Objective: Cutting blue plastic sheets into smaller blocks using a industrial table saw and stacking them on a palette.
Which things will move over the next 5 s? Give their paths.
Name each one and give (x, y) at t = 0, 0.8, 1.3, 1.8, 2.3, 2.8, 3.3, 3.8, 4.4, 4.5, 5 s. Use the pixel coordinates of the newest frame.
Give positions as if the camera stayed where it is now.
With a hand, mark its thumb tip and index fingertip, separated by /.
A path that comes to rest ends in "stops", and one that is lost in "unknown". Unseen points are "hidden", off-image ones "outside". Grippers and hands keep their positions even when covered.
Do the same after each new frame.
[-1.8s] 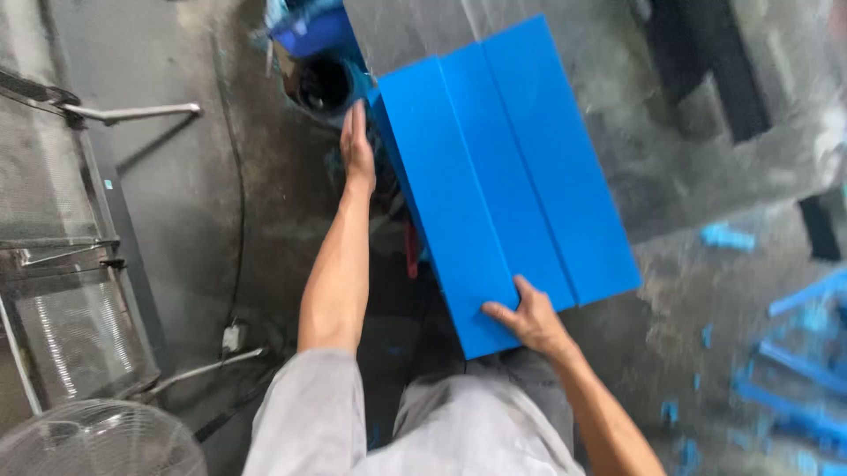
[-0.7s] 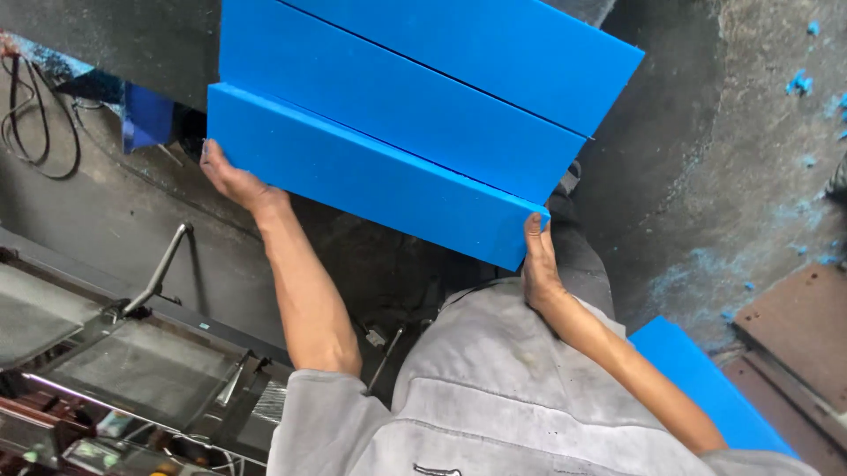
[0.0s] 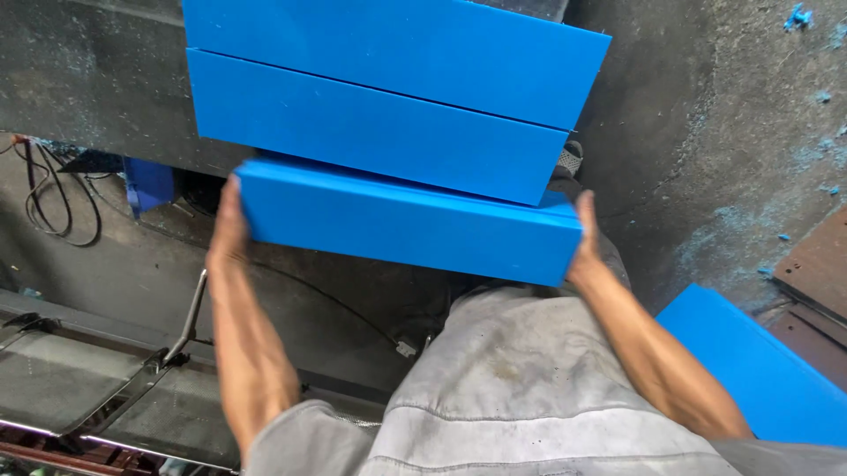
narrow stack of blue plastic strips: (408, 222) (512, 251) (763, 226) outside outside hidden hidden hidden hidden hidden hidden
left hand: (229, 174)/(238, 166) (353, 226)/(363, 216) (552, 197)/(553, 193) outside unknown
right hand: (591, 196)/(541, 211) (661, 198)/(640, 205) outside outside outside unknown

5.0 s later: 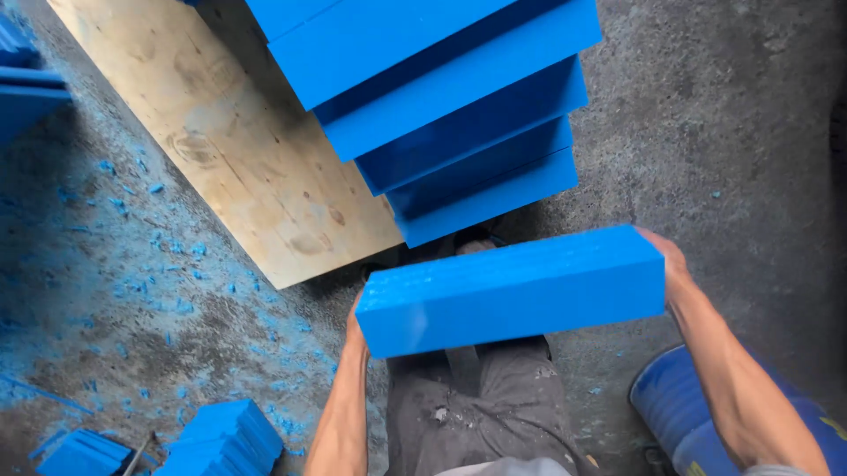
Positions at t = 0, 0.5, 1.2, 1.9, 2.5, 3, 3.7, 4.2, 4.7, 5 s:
narrow stack of blue plastic strips: (511, 292) (486, 118) (486, 97) (474, 125) (474, 125) (474, 125) hidden hidden hidden hidden
left hand: (369, 292)/(377, 282) (337, 230)/(370, 217) (345, 189)/(369, 177) (322, 230)/(334, 218) (280, 472)/(286, 457) outside outside outside unknown
right hand: (636, 235)/(627, 230) (634, 76)/(600, 87) (580, 84)/(626, 82) (542, 136)/(546, 117) (420, 407)/(428, 383) (228, 422)/(232, 402) outside outside outside outside

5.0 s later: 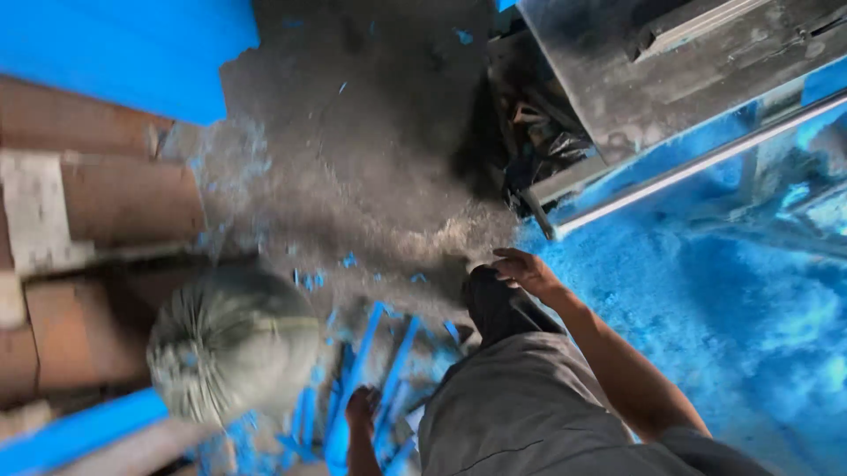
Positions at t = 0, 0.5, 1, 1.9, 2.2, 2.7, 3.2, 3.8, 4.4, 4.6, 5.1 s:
double-wide stack of blue plastic strips: hidden outside outside outside outside outside outside outside outside (425, 15) (395, 231)
left hand: (363, 386)/(370, 381) (308, 95)/(311, 101) outside outside outside outside outside outside outside outside (548, 171)/(539, 182)
right hand: (498, 265)/(493, 255) (467, 27)/(476, 38) outside (487, 6)/(487, 25) outside/(489, 4) outside/(445, 15) outside/(425, 23) (419, 13)/(423, 20) (369, 84)/(376, 85) (339, 139)/(345, 135) (290, 329)/(305, 327)

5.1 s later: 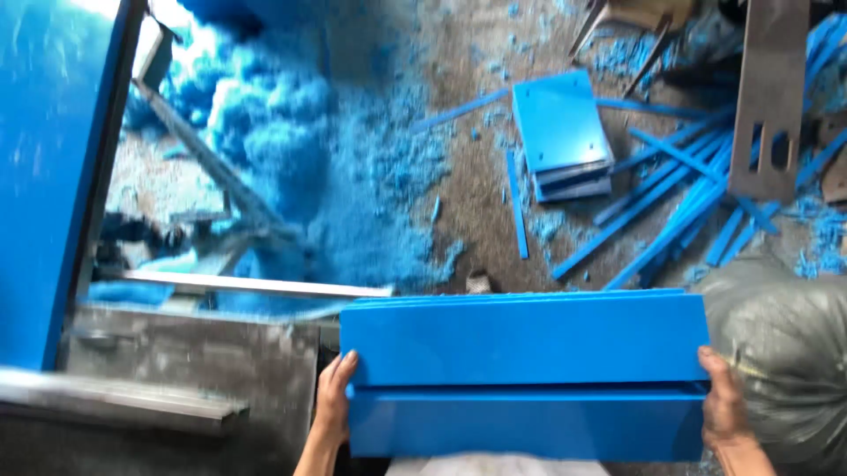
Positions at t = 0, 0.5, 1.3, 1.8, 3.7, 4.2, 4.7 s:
double-wide stack of blue plastic strips: (525, 377) (564, 12) outside outside outside outside outside
left hand: (351, 347)/(365, 339) outside outside outside outside outside outside
right hand: (706, 339)/(684, 330) (739, 1)/(726, 22) outside outside unknown

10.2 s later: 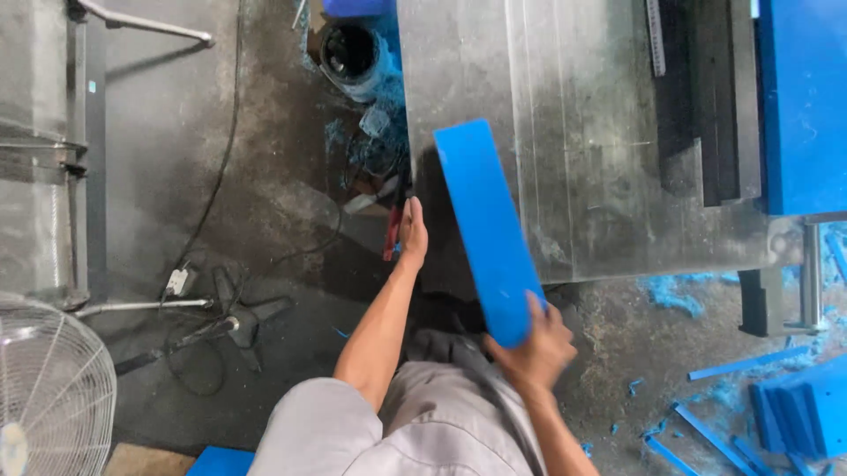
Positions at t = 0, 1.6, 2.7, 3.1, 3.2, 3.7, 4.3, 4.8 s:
single blue plastic strip: (490, 231) (430, 219) (437, 216) stops
left hand: (413, 199)/(409, 197) (490, 309)/(457, 291) (556, 306)/(547, 291) (559, 319)/(548, 308) (558, 324)/(545, 314) (558, 337)/(544, 325) (552, 330)/(541, 323) (550, 332)/(539, 324)
right hand: (491, 341)/(533, 293) (657, 426)/(657, 416) (699, 390)/(692, 373) (725, 385)/(715, 368) (728, 381)/(718, 364) (735, 371)/(727, 356) (727, 373)/(720, 360) (720, 367)/(714, 355)

